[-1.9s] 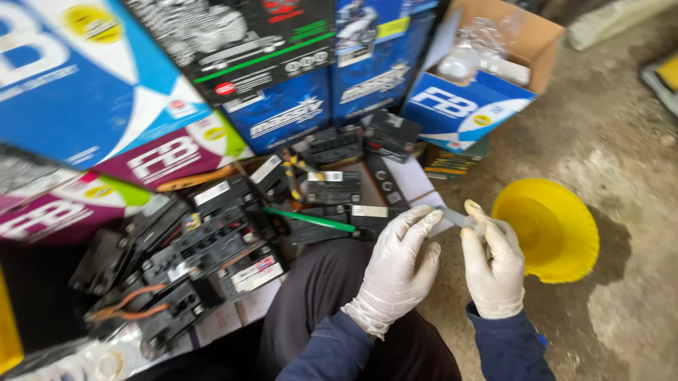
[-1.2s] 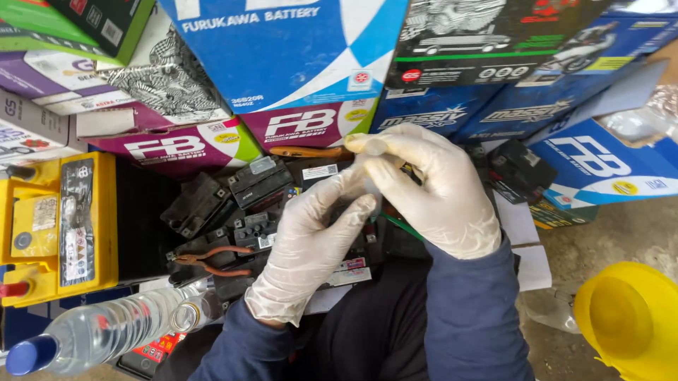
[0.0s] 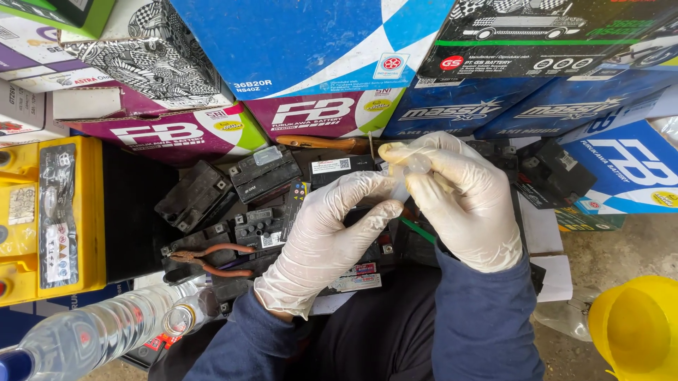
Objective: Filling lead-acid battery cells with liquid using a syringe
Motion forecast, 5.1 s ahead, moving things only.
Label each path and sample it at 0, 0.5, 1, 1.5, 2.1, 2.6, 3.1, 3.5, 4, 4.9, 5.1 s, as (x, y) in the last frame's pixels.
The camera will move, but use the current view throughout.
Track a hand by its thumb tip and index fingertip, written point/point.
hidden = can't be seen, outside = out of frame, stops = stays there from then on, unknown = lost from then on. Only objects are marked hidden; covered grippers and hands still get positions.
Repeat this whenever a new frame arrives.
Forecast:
clear plastic syringe: (400, 188) (394, 194) (390, 195) (387, 195) (386, 194) stops
left hand: (398, 209)/(400, 182) (394, 212)/(397, 189) (392, 209)/(396, 201) stops
right hand: (409, 169)/(390, 157) (401, 181)/(386, 171) (394, 182)/(380, 168) (394, 179)/(374, 170) (392, 179)/(372, 165) (390, 178)/(370, 168) (388, 176)/(376, 180) (386, 173)/(372, 173) (383, 171)/(366, 155) stops

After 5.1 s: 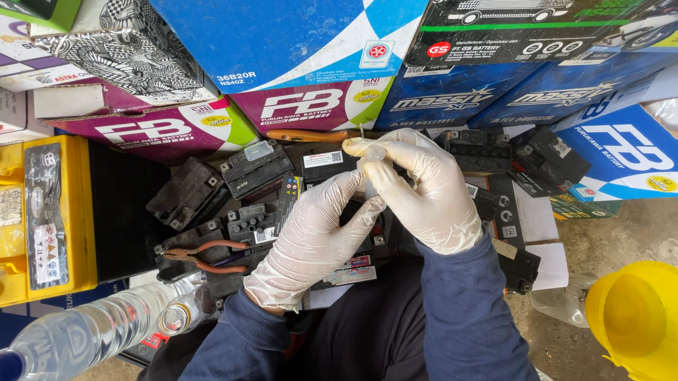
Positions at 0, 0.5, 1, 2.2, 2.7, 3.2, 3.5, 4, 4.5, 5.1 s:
left hand: (380, 201)/(383, 189) (380, 202)/(383, 186) (380, 201)/(383, 189) (381, 199)/(382, 195) (379, 200)/(381, 192) (380, 201)/(383, 189) (379, 201)/(377, 201) (379, 200)/(379, 196) (379, 200)/(380, 195) (380, 199)/(386, 187)
right hand: (372, 158)/(352, 144) (371, 158)/(351, 143) (369, 157)/(349, 142) (365, 158)/(347, 146) (365, 160)/(353, 162) (365, 159)/(355, 165) (365, 157)/(344, 142) (366, 159)/(345, 150) stops

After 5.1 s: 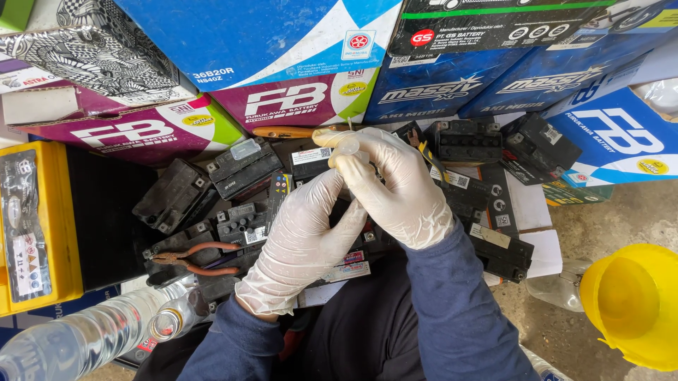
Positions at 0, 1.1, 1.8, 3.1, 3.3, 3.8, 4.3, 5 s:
clear plastic syringe: (347, 171) (359, 185) (358, 194) (369, 187) (371, 183) (376, 184) stops
left hand: (366, 195)/(371, 182) (371, 203)/(373, 188) (346, 191)/(371, 169) (348, 161)/(382, 155) (342, 156)/(378, 134) (363, 177)/(387, 147) (363, 181)/(384, 181) (364, 181)/(383, 161)
right hand: (342, 156)/(323, 143) (351, 170)/(340, 141) (355, 177)/(331, 161) (362, 159)/(349, 147) (373, 147)/(354, 143) (373, 151)/(357, 143) (374, 154)/(355, 146) (383, 140)/(364, 134)

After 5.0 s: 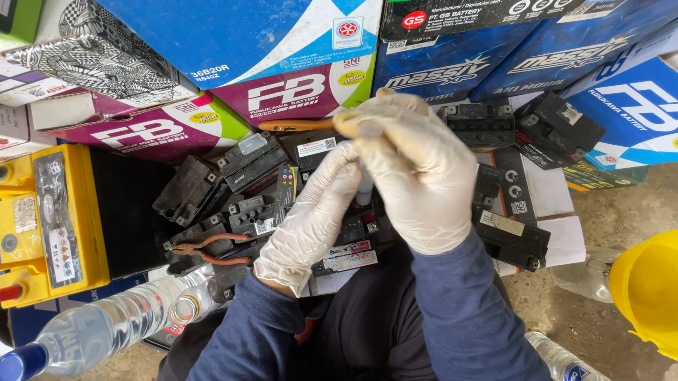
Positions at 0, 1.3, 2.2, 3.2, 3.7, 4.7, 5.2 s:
clear plastic syringe: (366, 173) (353, 155) (225, 261) outside (171, 374) (181, 353) (193, 341)
left hand: (353, 171)/(375, 150) (355, 184)/(374, 176) (209, 256)/(231, 217) outside (190, 376)/(150, 348) outside/(154, 341) (209, 380)/(158, 338)
right hand: (361, 129)/(344, 124) (427, 127)/(378, 113) (333, 289)/(234, 185) outside/(149, 365) outside/(179, 350) (182, 380)/(187, 331) (217, 345)/(212, 316)

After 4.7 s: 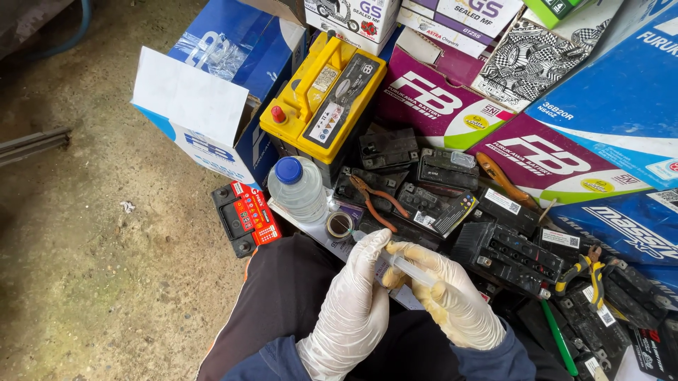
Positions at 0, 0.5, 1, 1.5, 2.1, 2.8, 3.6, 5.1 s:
clear plastic syringe: (394, 260) (391, 258) (388, 255) (391, 249) (456, 237) (673, 245) (661, 247) (623, 238)
left hand: (366, 291)/(385, 236) (373, 293)/(393, 237) (374, 294)/(391, 235) (378, 290)/(392, 232) (440, 259)/(457, 222) (662, 261)/outside (648, 259)/(661, 241) (625, 254)/(635, 247)
right hand: (440, 284)/(387, 248) (425, 278)/(392, 252) (407, 261)/(394, 250) (400, 263)/(394, 242) (465, 246)/(455, 222) outside outside/(670, 215) (642, 236)/(629, 218)

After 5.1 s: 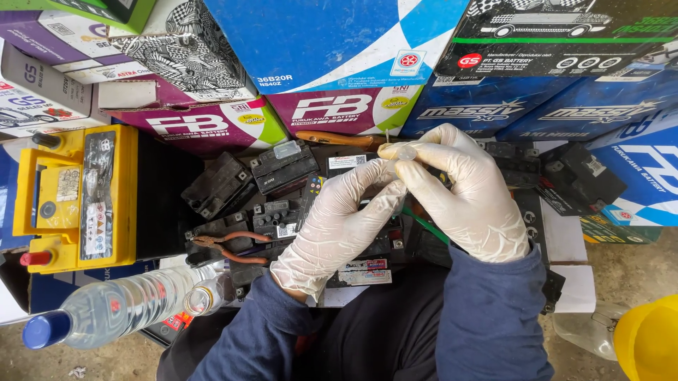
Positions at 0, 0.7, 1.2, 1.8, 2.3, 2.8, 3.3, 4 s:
clear plastic syringe: (394, 171) (400, 171) (403, 169) (405, 181) (405, 182) (427, 169) (435, 166) (373, 155)
left hand: (403, 188)/(414, 171) (411, 188)/(411, 153) (409, 191)/(420, 173) (401, 157)/(412, 208) (400, 156)/(404, 194) (418, 166)/(420, 208) (418, 173)/(451, 194) (357, 177)/(402, 163)
right hand: (404, 162)/(389, 148) (408, 151)/(395, 140) (408, 151)/(397, 141) (411, 155)/(388, 145) (408, 150)/(387, 146) (436, 131)/(412, 128) (461, 113)/(432, 110) (532, 171)/(510, 115)

